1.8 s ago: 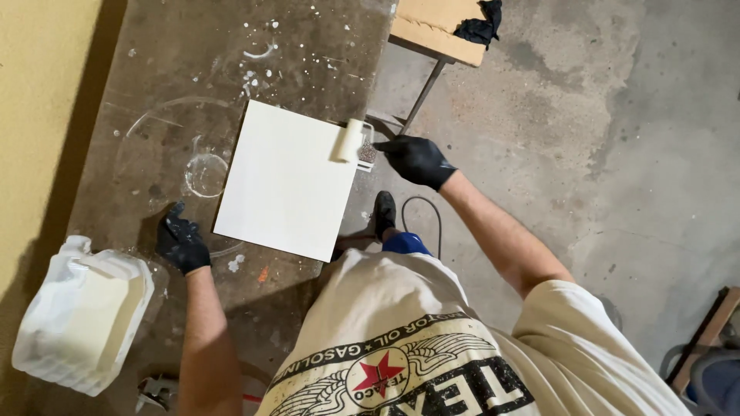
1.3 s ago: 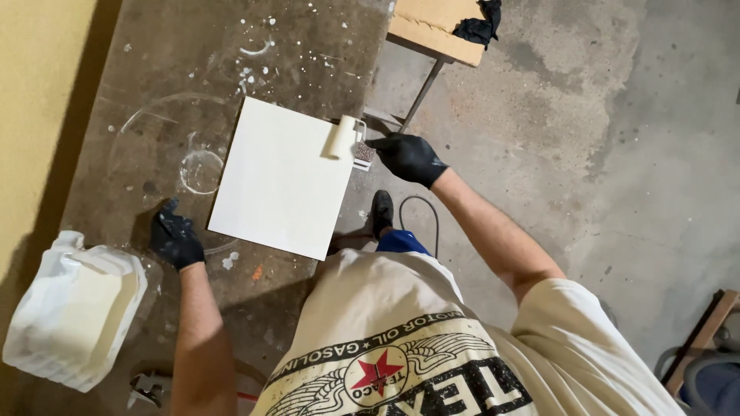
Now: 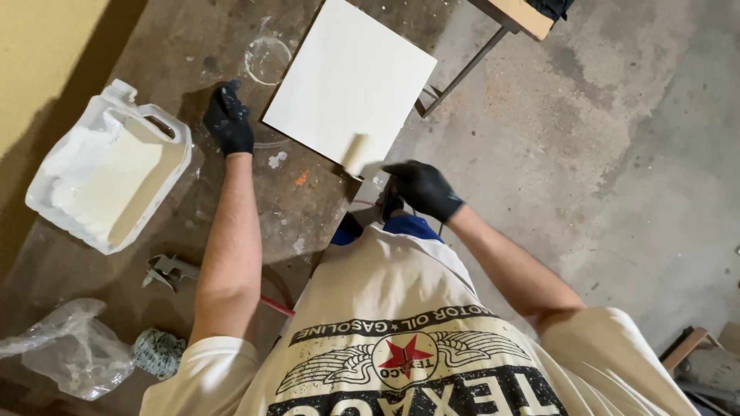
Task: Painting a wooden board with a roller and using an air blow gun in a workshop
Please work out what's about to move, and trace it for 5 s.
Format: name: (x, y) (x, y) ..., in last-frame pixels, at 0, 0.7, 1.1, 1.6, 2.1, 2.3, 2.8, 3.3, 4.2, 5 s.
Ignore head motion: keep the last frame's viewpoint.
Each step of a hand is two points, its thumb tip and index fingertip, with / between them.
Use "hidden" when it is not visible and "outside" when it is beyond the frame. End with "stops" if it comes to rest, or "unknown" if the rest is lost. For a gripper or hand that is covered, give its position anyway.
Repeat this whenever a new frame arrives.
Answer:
small white paint roller: (361, 157) (273, 108) (272, 105) (289, 117) (371, 160) (366, 155) (371, 167) (384, 141) (305, 63) (337, 14)
right hand: (392, 178)/(385, 167) (309, 135)/(302, 119) (311, 132)/(306, 123) (325, 135)/(319, 129) (404, 185)/(397, 176) (404, 180)/(398, 171) (397, 148)/(391, 140) (401, 117)/(398, 120) (311, 39)/(312, 33) outside

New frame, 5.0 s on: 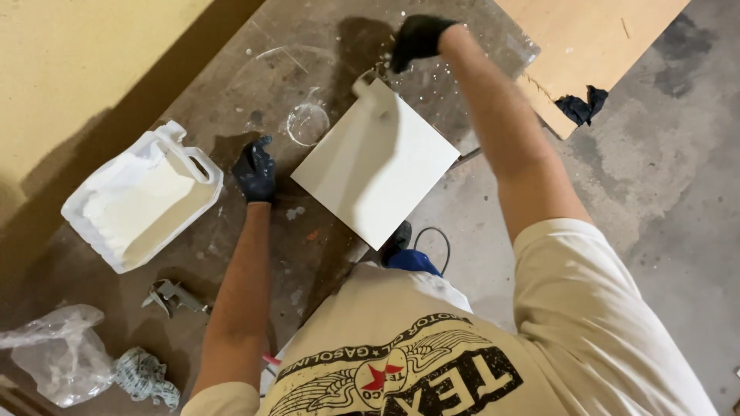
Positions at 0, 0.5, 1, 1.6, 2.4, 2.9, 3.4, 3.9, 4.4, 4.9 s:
small white paint roller: (371, 96) (380, 155) (293, 199) (292, 179) (363, 83) (289, 174) (320, 171) (379, 88) (307, 184) (329, 184)
left hand: (252, 145)/(267, 139) (269, 156)/(272, 156) (281, 243)/(280, 233) (271, 207)/(274, 197) (340, 104)/(344, 98) (268, 201)/(272, 190) (299, 193)/(302, 186) (358, 106)/(363, 97) (288, 210)/(292, 199) (310, 210)/(313, 199)
right hand: (388, 73)/(393, 72) (378, 205)/(367, 208) (288, 249)/(278, 237) (296, 270)/(286, 264) (291, 281)/(283, 274) (297, 276)/(289, 270) (334, 270)/(333, 274) (349, 279)/(348, 286) (345, 279)/(345, 284) (361, 278)/(358, 284)

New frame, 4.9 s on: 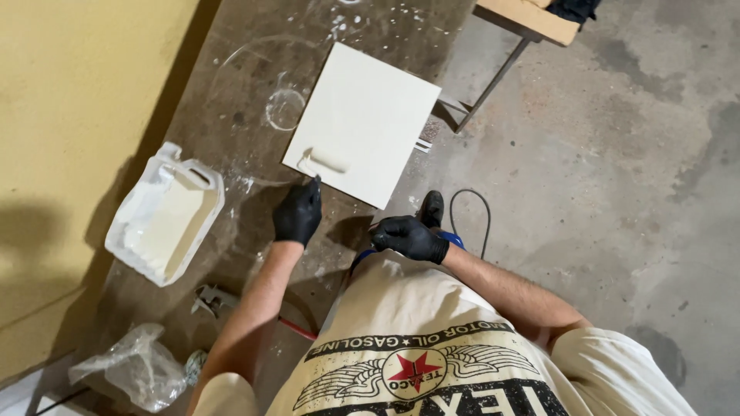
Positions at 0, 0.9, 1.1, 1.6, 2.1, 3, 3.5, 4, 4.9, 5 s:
small white paint roller: (328, 161) (328, 162) (318, 186) (366, 118) (362, 126) (378, 120) (371, 141) (354, 200) (386, 146) (373, 173)
left hand: (318, 190)/(318, 180) (315, 191)/(317, 179) (306, 216)/(308, 205) (353, 143)/(355, 133) (349, 153)/(351, 140) (364, 146)/(367, 135) (357, 168)/(361, 155) (337, 231)/(340, 219) (372, 174)/(375, 160) (358, 205)/(362, 191)
right hand: (377, 237)/(376, 244) (389, 236)/(392, 246) (386, 237)/(388, 247) (405, 232)/(407, 245) (410, 231)/(413, 243) (420, 230)/(421, 242) (423, 226)/(424, 238) (414, 240)/(414, 251) (436, 228)/(437, 239) (431, 230)/(431, 242)

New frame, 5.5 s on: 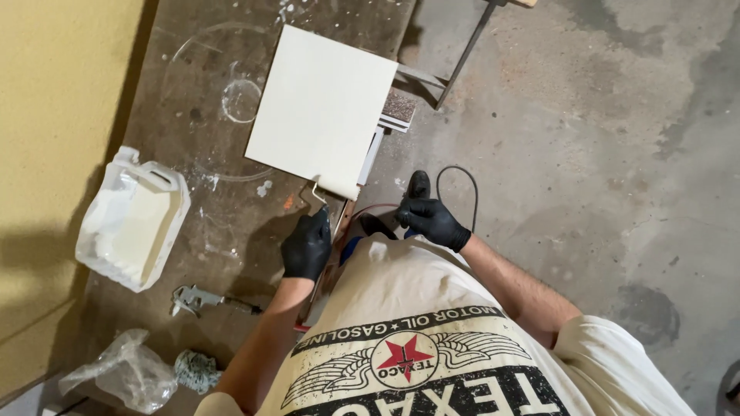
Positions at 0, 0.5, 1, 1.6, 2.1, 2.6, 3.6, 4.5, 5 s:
small white paint roller: (338, 188) (383, 60) (339, 182) (363, 175) (345, 172) (244, 147) (333, 153) (371, 147) (279, 112)
left hand: (324, 221)/(326, 211) (370, 91)/(371, 79) (326, 213)/(325, 205) (316, 226)/(310, 216) (266, 215)/(271, 215) (260, 217)/(266, 218) (246, 192)/(256, 194) stops
right hand: (401, 214)/(401, 227) (425, 200)/(425, 210) (384, 210)/(385, 221) (392, 207)/(392, 191) (379, 194)/(372, 182) (278, 162)/(273, 153) (368, 169)/(361, 158) (403, 168)/(398, 156) (316, 124)/(310, 116)

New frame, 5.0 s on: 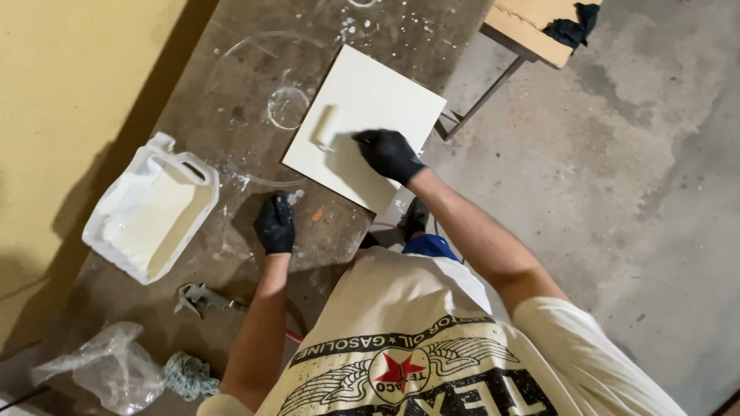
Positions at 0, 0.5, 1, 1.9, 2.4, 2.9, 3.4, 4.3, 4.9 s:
small white paint roller: (326, 126) (398, 165) (394, 142) (428, 154) (343, 99) (410, 139) (408, 109) (449, 114) (347, 45)
right hand: (359, 144)/(355, 135) (428, 185)/(423, 176) (422, 161)/(419, 152) (455, 176)/(452, 167) (374, 114)/(371, 108) (437, 159)/(433, 151) (437, 126)/(433, 120) (477, 139)/(475, 130) (379, 60)/(369, 58)

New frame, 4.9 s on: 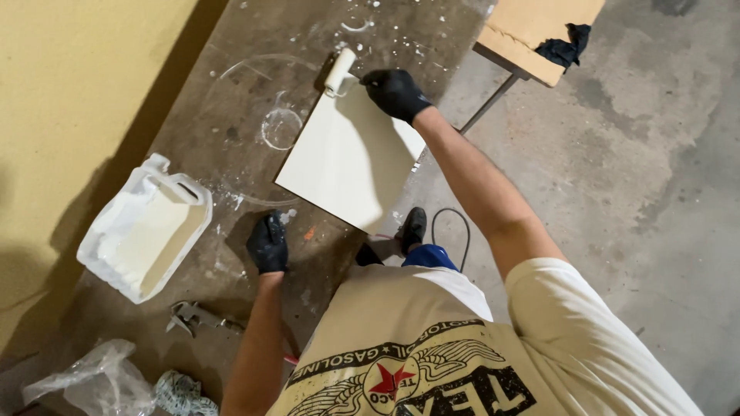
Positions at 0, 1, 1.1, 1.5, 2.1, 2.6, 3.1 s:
small white paint roller: (340, 70) (424, 189) (400, 201) (298, 256) (116, 373) (111, 405) hidden
left hand: (271, 220)/(276, 216) (273, 220)/(277, 221) (288, 234)/(288, 234) (337, 315)/(326, 302) (188, 381)/(189, 385) (177, 389)/(174, 402) (298, 222)/(321, 221)
right hand: (371, 85)/(361, 83) (453, 219)/(452, 206) (435, 235)/(430, 223) (328, 282)/(318, 276) (302, 344)/(294, 338) (359, 310)/(350, 306) (392, 64)/(397, 74)

